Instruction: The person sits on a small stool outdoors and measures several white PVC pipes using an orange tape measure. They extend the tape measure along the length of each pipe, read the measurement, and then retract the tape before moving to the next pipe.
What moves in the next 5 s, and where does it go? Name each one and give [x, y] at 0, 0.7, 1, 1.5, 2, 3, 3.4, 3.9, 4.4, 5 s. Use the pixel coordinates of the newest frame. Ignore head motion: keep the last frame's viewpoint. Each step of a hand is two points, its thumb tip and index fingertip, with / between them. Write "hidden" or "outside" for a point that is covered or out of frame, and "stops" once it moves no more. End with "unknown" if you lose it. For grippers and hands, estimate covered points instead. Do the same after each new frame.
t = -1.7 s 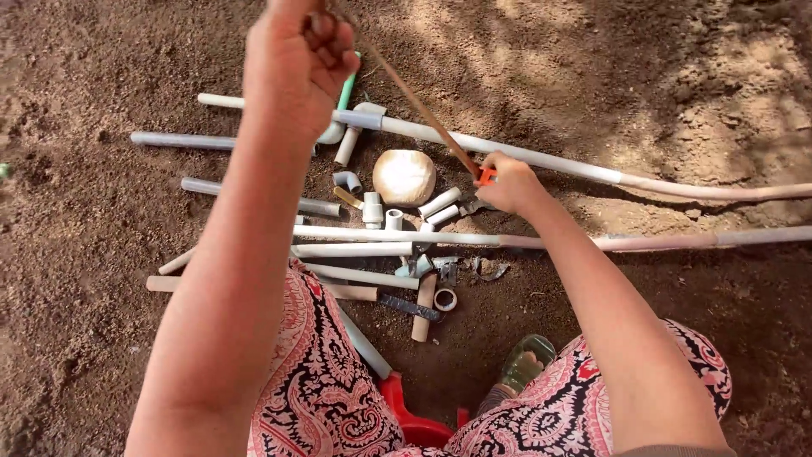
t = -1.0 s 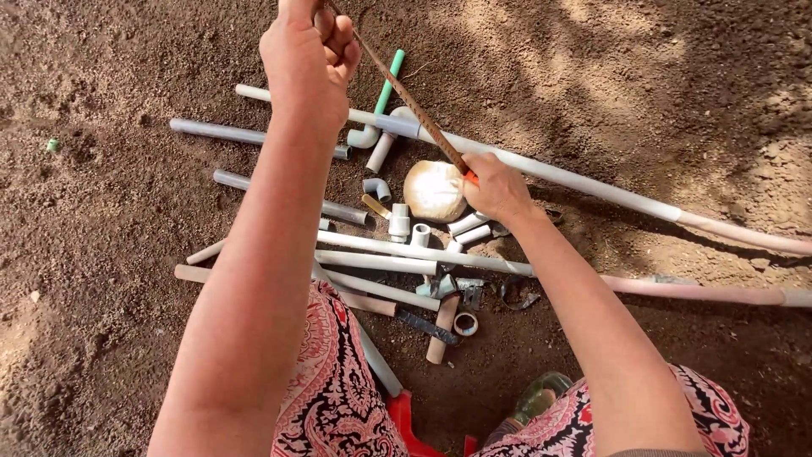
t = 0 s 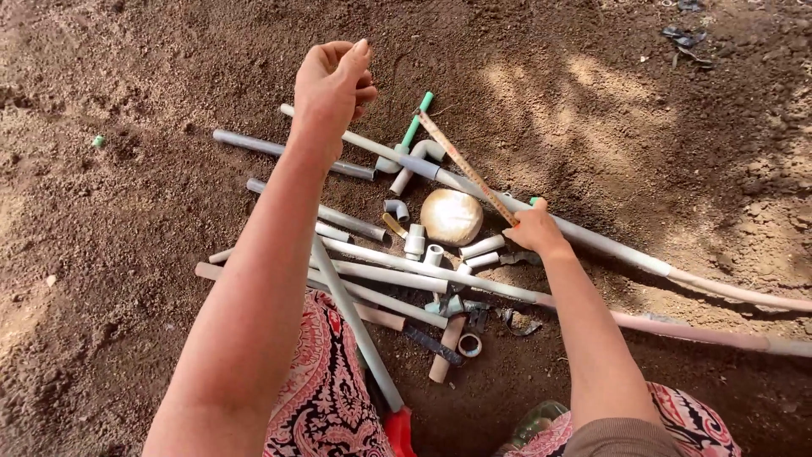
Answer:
orange tape measure: [520, 226] [528, 221] [578, 244] [544, 236] [420, 120] [428, 142] [433, 159] [501, 208] [536, 230] [559, 259]
long bent grey-white PVC pipe: [665, 269] [665, 269] [718, 317] [666, 320] [656, 313] [579, 237] outside [780, 389] [756, 372] [725, 354]
short off-white PVC pipe: [353, 140] [345, 123] [295, 64] [283, 44] [284, 26] [304, 42] [305, 44] [331, 55] [338, 59] [317, 60]
grey PVC coupling: [420, 166] [420, 166] [448, 141] [468, 159] [488, 162] [510, 184] [495, 170] [477, 153] [471, 149] [468, 159]
left hand: [361, 44]/[358, 52] [324, 61]/[311, 88] [251, 43]/[275, 81] [271, 49]/[293, 30] [272, 38]/[301, 27] [278, 21]/[309, 16] [279, 20]/[309, 15] [281, 15]/[302, 4] [282, 16]/[300, 8] [258, 22]/[287, 13]
right hand: [506, 231]/[516, 236] [513, 228]/[525, 233] [552, 258]/[564, 257] [523, 258]/[535, 261] [394, 134]/[425, 137] [422, 171]/[434, 172] [428, 181]/[436, 168] [461, 239]/[487, 192] [510, 257]/[522, 224] [531, 262]/[530, 206]

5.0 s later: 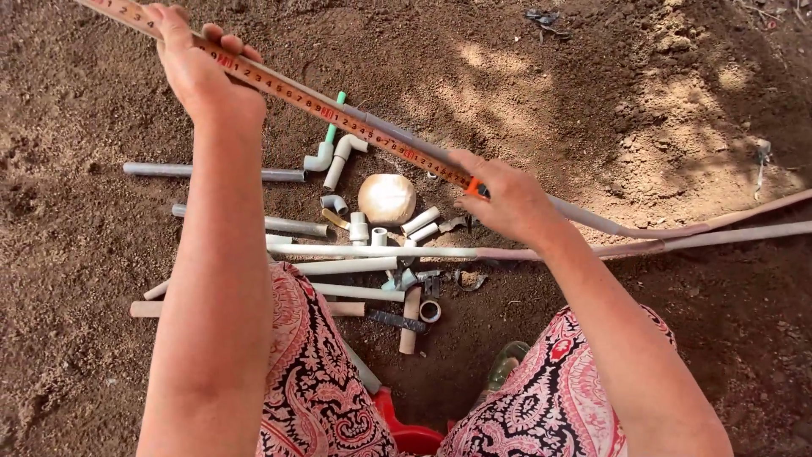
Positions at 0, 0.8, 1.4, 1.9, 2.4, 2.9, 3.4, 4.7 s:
orange tape measure: [477, 188] [435, 174] [432, 170] [495, 160] [554, 192] [568, 222] [579, 232] [588, 227]
long bent grey-white PVC pipe: [615, 230] [613, 227] [619, 228] [624, 230] [619, 233] [577, 159] [561, 162] [562, 162]
short off-white PVC pipe: [222, 53] [214, 54] [191, 37] [213, 35] [186, 29] outside outside outside
grey PVC coupling: [386, 128] [381, 130] [377, 126] [378, 120] [360, 114] [232, 16] [232, 18] [242, 11]
left hand: [156, 16]/[183, 9] [153, 19]/[183, 14] [142, 4]/[176, 4] [266, 20]/[297, 43] [394, 120]/[362, 122] [274, 21]/[272, 34] [264, 26]/[263, 27] [228, 13]/[264, 25]
right hand: [458, 200]/[444, 151] [437, 193]/[412, 160] [434, 193]/[411, 159] [475, 154]/[472, 114] [539, 193]/[527, 153] [550, 228]/[539, 188] [569, 236]/[554, 205] [584, 245]/[567, 221]

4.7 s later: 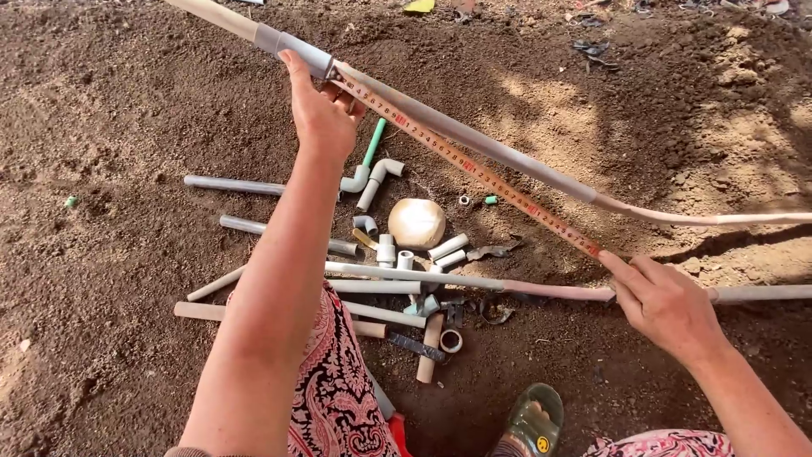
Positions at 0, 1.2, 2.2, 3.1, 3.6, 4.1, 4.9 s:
orange tape measure: [618, 267] [640, 249] [652, 246] [625, 245] [685, 383] [686, 443] [685, 452]
long bent grey-white PVC pipe: [593, 197] [606, 207] [613, 213] [603, 214] [576, 211] [562, 210] [618, 237]
short off-white PVC pipe: [197, 6] hidden hidden [279, 74] hidden hidden [153, 92]
grey PVC coupling: [294, 49] [287, 53] [301, 61] [301, 84] hidden hidden [258, 125]
left hand: [281, 53]/[314, 60] [330, 61]/[291, 62] [327, 59]/[309, 63] [314, 58]/[326, 85] unknown
right hand: [619, 284]/[600, 257] [604, 257]/[608, 212] [609, 258]/[609, 225] [603, 258]/[608, 218] [669, 361]/[686, 362] [682, 425]/[698, 446] [731, 251]/[744, 257]

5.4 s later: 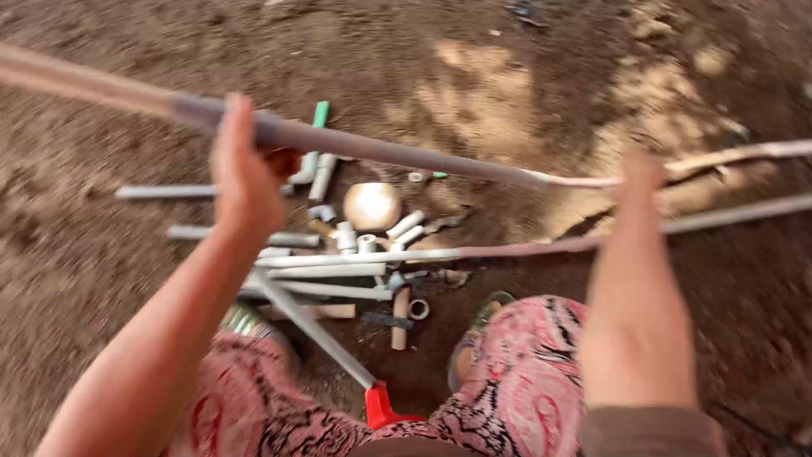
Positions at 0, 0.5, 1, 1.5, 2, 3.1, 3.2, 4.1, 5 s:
long bent grey-white PVC pipe: [546, 180] [658, 189] [720, 159] [691, 149] [678, 165] [685, 168] [687, 164] [698, 159] [633, 199]
short off-white PVC pipe: [70, 79] [193, 146] [280, 193] [215, 152] [238, 168] [215, 223] [217, 229] [189, 158] [121, 156]
grey PVC coupling: [222, 118] [276, 159] [316, 190] [373, 161] [422, 170] [408, 201] [408, 204] [416, 157] [411, 166]
left hand: [239, 103]/[264, 124] [225, 139]/[235, 132] [365, 184]/[379, 190] [407, 152]/[427, 181] [423, 198]/[428, 176] [363, 216]/[332, 213] [362, 221]/[331, 218] [351, 187]/[357, 190] [282, 123]/[322, 158]
right hand: [619, 186]/[633, 166] [641, 159]/[622, 174] [676, 140]/[679, 145] [598, 138]/[600, 146] [601, 156]/[612, 155] [612, 156]/[626, 154] [615, 152]/[627, 152] [640, 133]/[642, 141] [424, 191]/[425, 174]

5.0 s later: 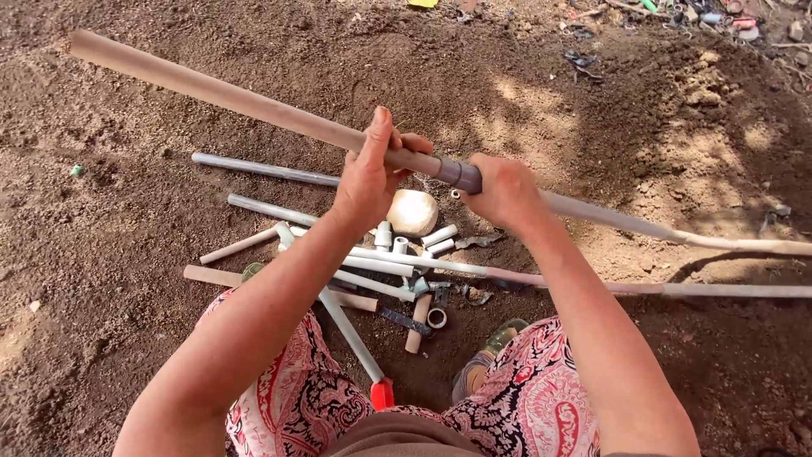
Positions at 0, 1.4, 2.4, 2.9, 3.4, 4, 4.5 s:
long bent grey-white PVC pipe: [666, 234] [654, 242] [655, 241] [633, 251] [663, 259] [666, 266] [648, 255]
short off-white PVC pipe: [256, 105] [151, 86] [465, 92] [353, 185] [381, 224] stops
grey PVC coupling: [462, 175] [445, 156] [449, 161] [433, 162] [442, 169] [435, 169] [392, 91]
left hand: [376, 109]/[397, 146] [165, 43]/[217, 68] [440, 166]/[428, 145] [386, 205]/[380, 218] [467, 223]/[442, 151] [414, 120]/[419, 142] [420, 88]/[411, 74]
right hand: [470, 200]/[473, 185] [465, 188]/[464, 174] [467, 185]/[463, 176] [452, 193]/[454, 184] [457, 210]/[459, 200] [457, 179]/[461, 174] [474, 193]/[481, 197]

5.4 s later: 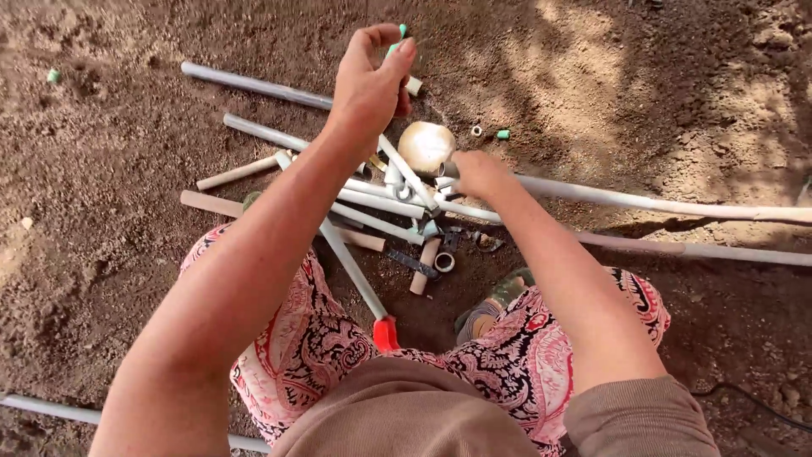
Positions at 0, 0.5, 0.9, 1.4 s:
long bent grey-white PVC pipe: [647, 203] [578, 190] stops
grey PVC coupling: [386, 172] [371, 234] stops
left hand: [409, 43]/[403, 37] [424, 176]/[424, 136] [411, 158]/[410, 119] [409, 162]/[414, 128]
right hand: [455, 190]/[454, 181] [411, 182]/[415, 179] [392, 239]/[383, 232] [387, 246]/[381, 240]

